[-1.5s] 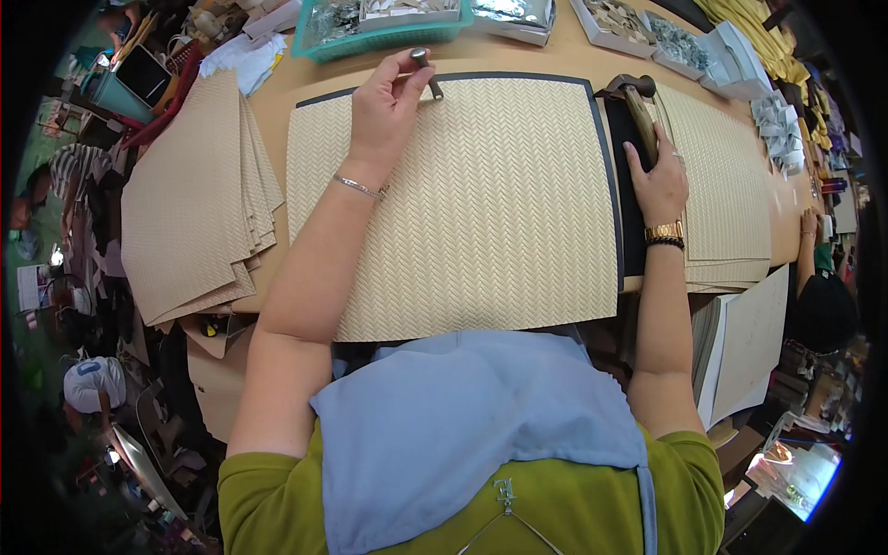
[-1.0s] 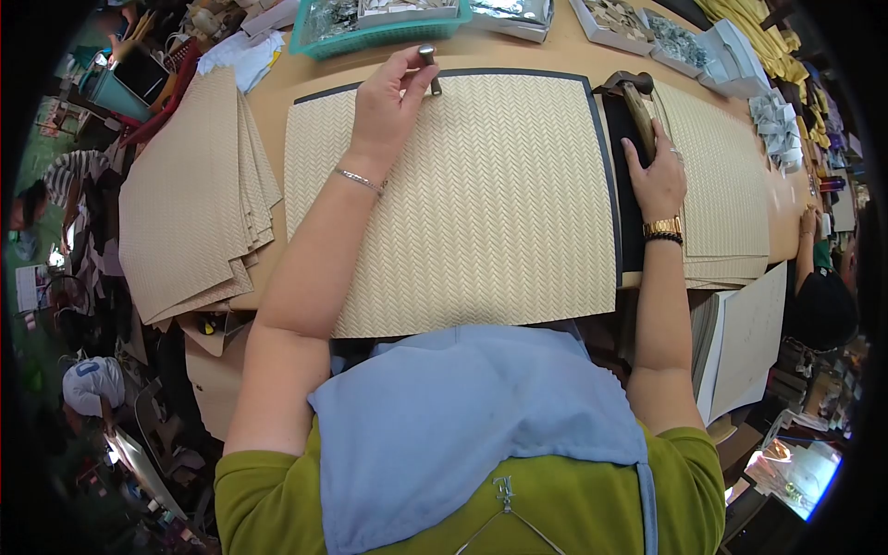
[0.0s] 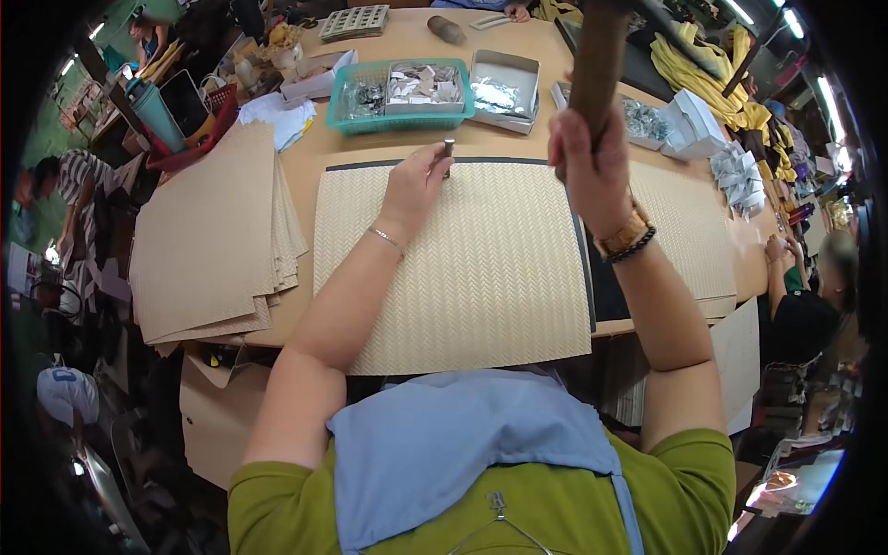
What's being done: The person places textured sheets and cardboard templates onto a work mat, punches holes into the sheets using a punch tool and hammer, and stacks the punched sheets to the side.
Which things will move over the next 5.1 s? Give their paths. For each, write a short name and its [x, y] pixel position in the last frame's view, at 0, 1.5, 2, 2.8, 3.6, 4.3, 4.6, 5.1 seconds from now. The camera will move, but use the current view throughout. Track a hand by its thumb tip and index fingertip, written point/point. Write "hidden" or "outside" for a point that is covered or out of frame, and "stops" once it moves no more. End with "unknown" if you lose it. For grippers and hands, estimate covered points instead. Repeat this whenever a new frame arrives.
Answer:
metal hole punch: [448, 157] [243, 222] [465, 223] [309, 240] [303, 221] stops
wooden-handled hammer: [597, 62] [608, 185] stops
beige woven-texture sheet: [452, 266] [674, 235] stops
beige woven-texture sheet: [205, 236] [201, 233] [435, 266] [454, 263] stops
left hand: [448, 163]/[445, 151] [245, 230]/[244, 223] [486, 231]/[485, 222] [331, 242]/[321, 240] [322, 220]/[316, 218] stops
right hand: [545, 130]/[553, 113] [670, 239]/[692, 234] [552, 263]/[550, 239] [582, 254]/[584, 229] [572, 238]/[579, 222] [571, 238]/[579, 222] [571, 239]/[578, 223] [563, 220]/[572, 201]

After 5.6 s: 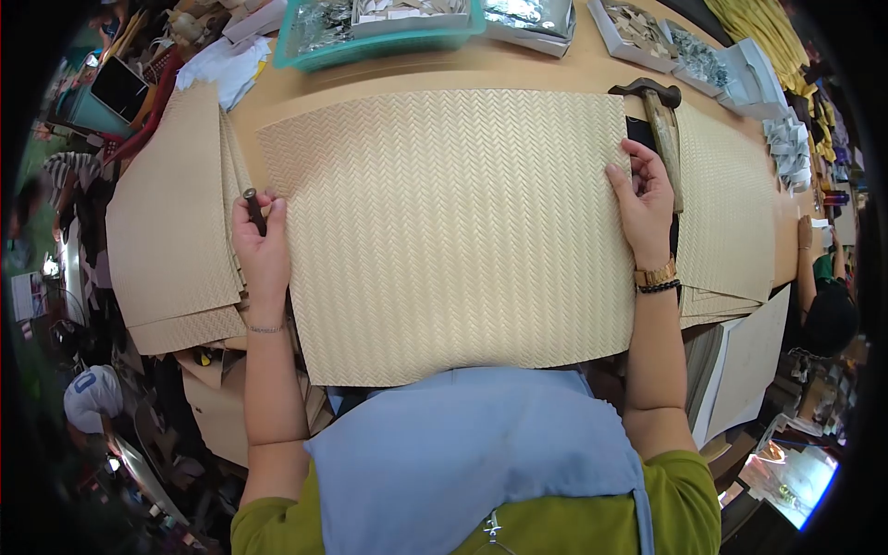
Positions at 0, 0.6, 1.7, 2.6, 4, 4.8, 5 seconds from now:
metal hole punch: [255, 212] [253, 213] [258, 209] [260, 206] [253, 204] [273, 202] [276, 203]
cardboard template with handwriting: [749, 361] [749, 361] [749, 361] [760, 366] [603, 202] [455, 228] [456, 236]
beige woven-texture sheet: [458, 232] [451, 232] [453, 231] [455, 274] [354, 264] [569, 369] [569, 369]
left hand: [278, 201]/[269, 201] [276, 202]/[268, 207] [279, 198]/[272, 197] [279, 197]/[275, 195] [282, 198]/[263, 194] [295, 198]/[285, 180] [296, 199]/[286, 182]
right hand: [608, 169]/[621, 145] [609, 168]/[621, 146] [765, 292]/[775, 288] [759, 425]/[752, 419] [764, 243]/[772, 216] [594, 167]/[611, 133] [593, 169]/[615, 140]

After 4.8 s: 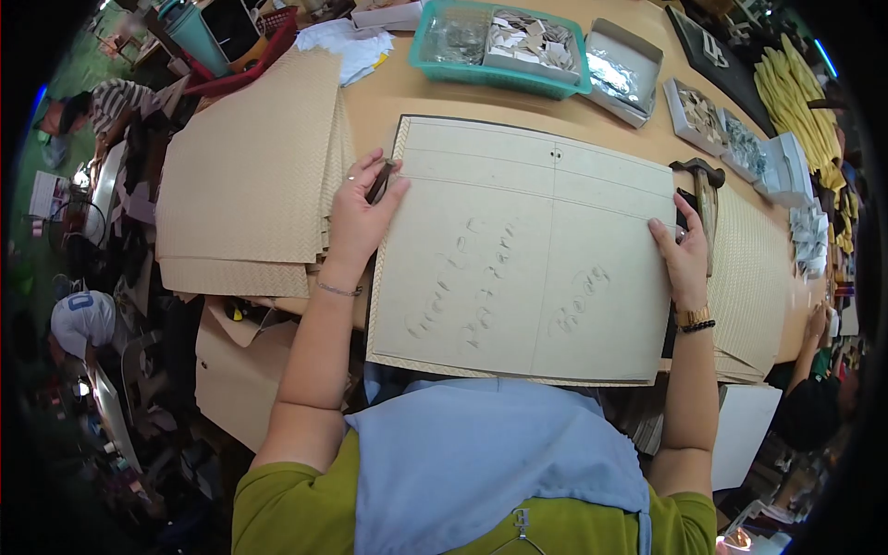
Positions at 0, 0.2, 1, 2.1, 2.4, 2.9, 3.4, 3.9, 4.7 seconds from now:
metal hole punch: [379, 182] [382, 183] [374, 184] [415, 119] [436, 94] [514, 123] [512, 127] [559, 123] [566, 133]
left hand: [402, 184]/[395, 166] [404, 185]/[395, 168] [399, 182]/[387, 159] [429, 159]/[421, 117] [465, 129]/[446, 100] [518, 158]/[510, 118] [522, 149]/[514, 118] [564, 115]/[564, 102] [572, 136]/[568, 121]
right hand: [653, 224]/[669, 200] [652, 225]/[671, 206] [640, 224]/[663, 191] [642, 222]/[661, 190] [643, 221]/[662, 192] [646, 209]/[665, 184] [642, 208]/[663, 184] [644, 208]/[663, 184] [650, 207]/[669, 183]

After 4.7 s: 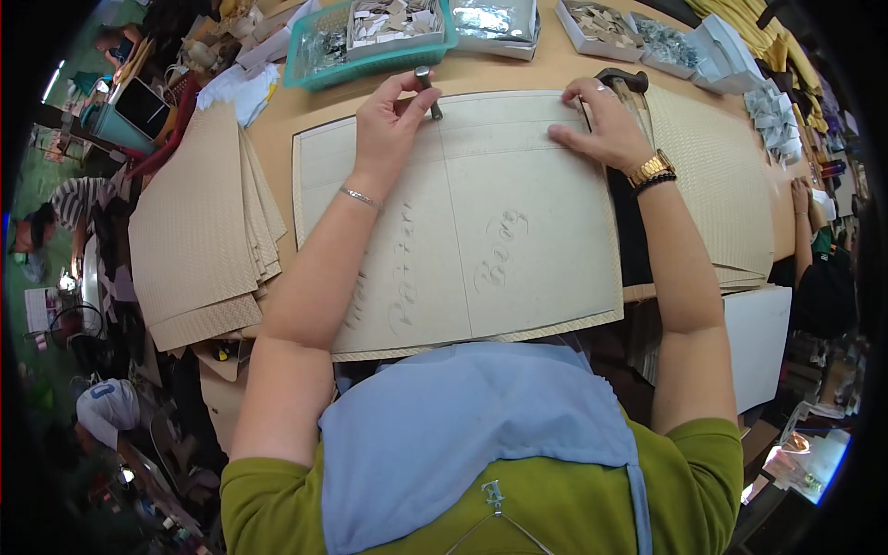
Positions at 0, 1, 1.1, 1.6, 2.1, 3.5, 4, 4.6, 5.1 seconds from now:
metal hole punch: [429, 93] [433, 94] [433, 95] [328, 71] [258, 244] [197, 211] [327, 162] [226, 212] [337, 210]
wooden-handled hammer: [631, 108] [541, 1] outside [636, 97] [638, 128] stops
cardboard template with handwriting: [455, 222] [457, 222] [457, 222] [457, 222] [419, 235] [355, 109] [516, 161] [750, 323] [750, 323]
beige woven-texture sheet: [555, 329] [555, 329] [555, 329] [555, 329] [555, 329] [718, 186] [712, 179] stops
beige woven-texture sheet: [190, 219] [190, 219] [190, 219] [190, 219] [190, 219] [190, 219] [190, 219] [181, 235] [397, 212]
left hand: [434, 93]/[429, 81] [440, 96]/[434, 88] [438, 96]/[432, 89] [345, 69]/[354, 72] [276, 237]/[265, 225] [206, 203]/[232, 177] [343, 167]/[357, 153] [240, 219]/[221, 226] [360, 207]/[359, 196]
right hand: [554, 132]/[572, 100] [542, 38]/[538, 14] [512, 29]/[516, 14] [632, 107]/[644, 89] [531, 238]/[538, 196] [711, 210]/[735, 202] [696, 207]/[690, 181] [793, 326]/[795, 322] [644, 217]/[625, 201]

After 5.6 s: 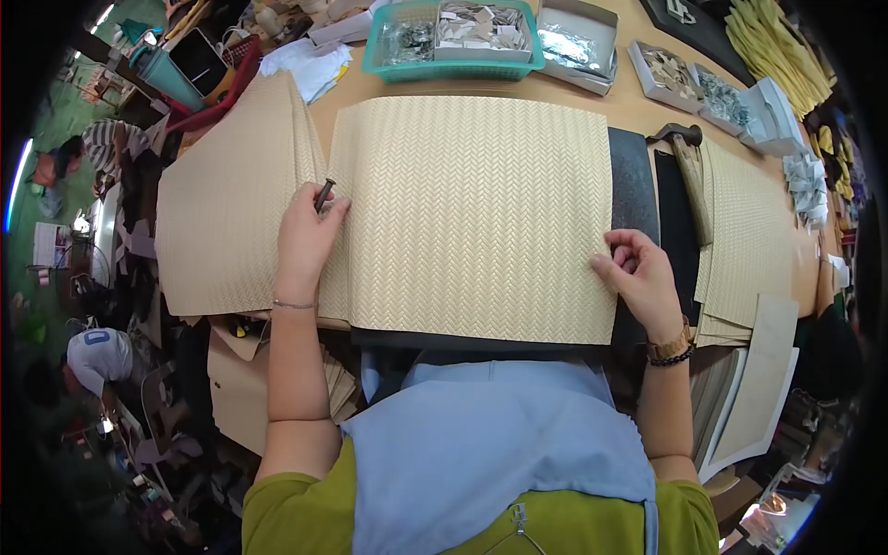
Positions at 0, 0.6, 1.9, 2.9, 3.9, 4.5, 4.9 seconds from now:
metal hole punch: [323, 196] [326, 196] [356, 152] [520, 111] [522, 115] [527, 114] [522, 107]
wooden-handled hammer: [692, 180] [692, 180] [692, 180] [692, 180] [700, 154] [605, 86] [620, 106]
beige woven-texture sheet: [475, 219] [479, 221] [521, 245] stops
left hand: [343, 202]/[327, 203] [344, 204]/[328, 204] [361, 164]/[369, 158] [524, 114]/[519, 96] [529, 118]/[522, 101] [531, 119]/[526, 106] [527, 113]/[521, 105]
right hand: [597, 264]/[609, 240] [597, 272]/[619, 251] [675, 231]/[673, 226] [668, 229]/[668, 228] [698, 170]/[705, 165] [634, 125]/[635, 102] [638, 156]/[643, 149]

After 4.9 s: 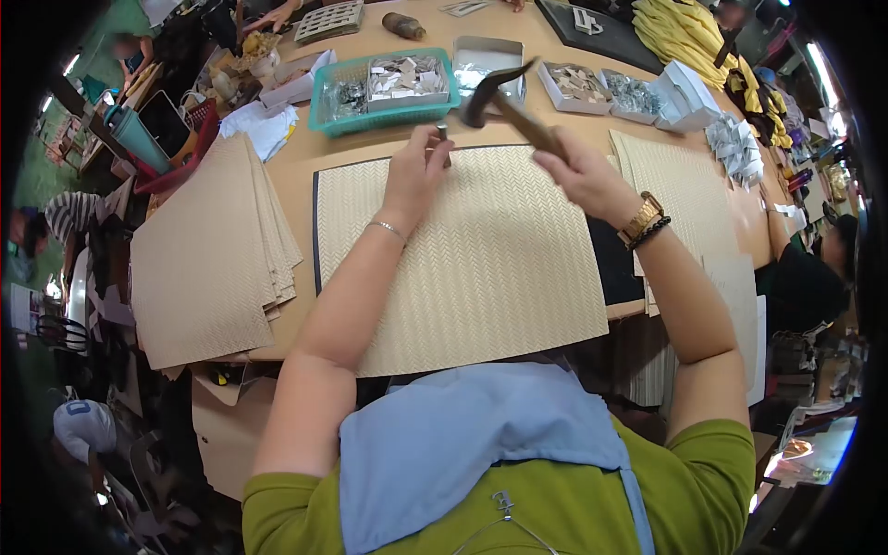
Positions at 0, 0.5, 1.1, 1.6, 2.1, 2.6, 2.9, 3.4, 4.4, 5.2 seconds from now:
metal hole punch: [443, 140] [233, 210] [231, 258] [296, 229] [380, 198] [466, 174] [489, 168] [283, 255] [332, 151] [416, 142]
wooden-handled hammer: [524, 122] [593, 168] [593, 168] [593, 168] [593, 168] [593, 168] [593, 168] [593, 168] [593, 168] [588, 159]
cardboard template with handwriting: [738, 305] [738, 305] [738, 305] [738, 305] [734, 327] [728, 340] [730, 374] [732, 358] stops
beige woven-texture sheet: [462, 259] [461, 255] [513, 251] [681, 210] stops
beige woven-texture sheet: [200, 261] [192, 251] [192, 244] [351, 258] [414, 244] [421, 240] [439, 248] [436, 250] [446, 256] [446, 256]
left hand: [447, 144]/[442, 139] [263, 207]/[230, 205] [249, 254]/[230, 251] [385, 196]/[407, 196] [479, 180]/[488, 189] [485, 178]/[492, 185] [510, 175]/[513, 178] [308, 258]/[293, 261] [338, 158]/[342, 146] [421, 143]/[414, 129]
right hand: [539, 157]/[546, 152] [543, 235]/[566, 200] [611, 215]/[618, 186] [662, 211]/[687, 205] [726, 336]/[741, 353] [740, 386]/[733, 395] [748, 416]/[758, 427] [571, 266]/[586, 233] [592, 202]/[611, 179] [584, 181]/[601, 160]

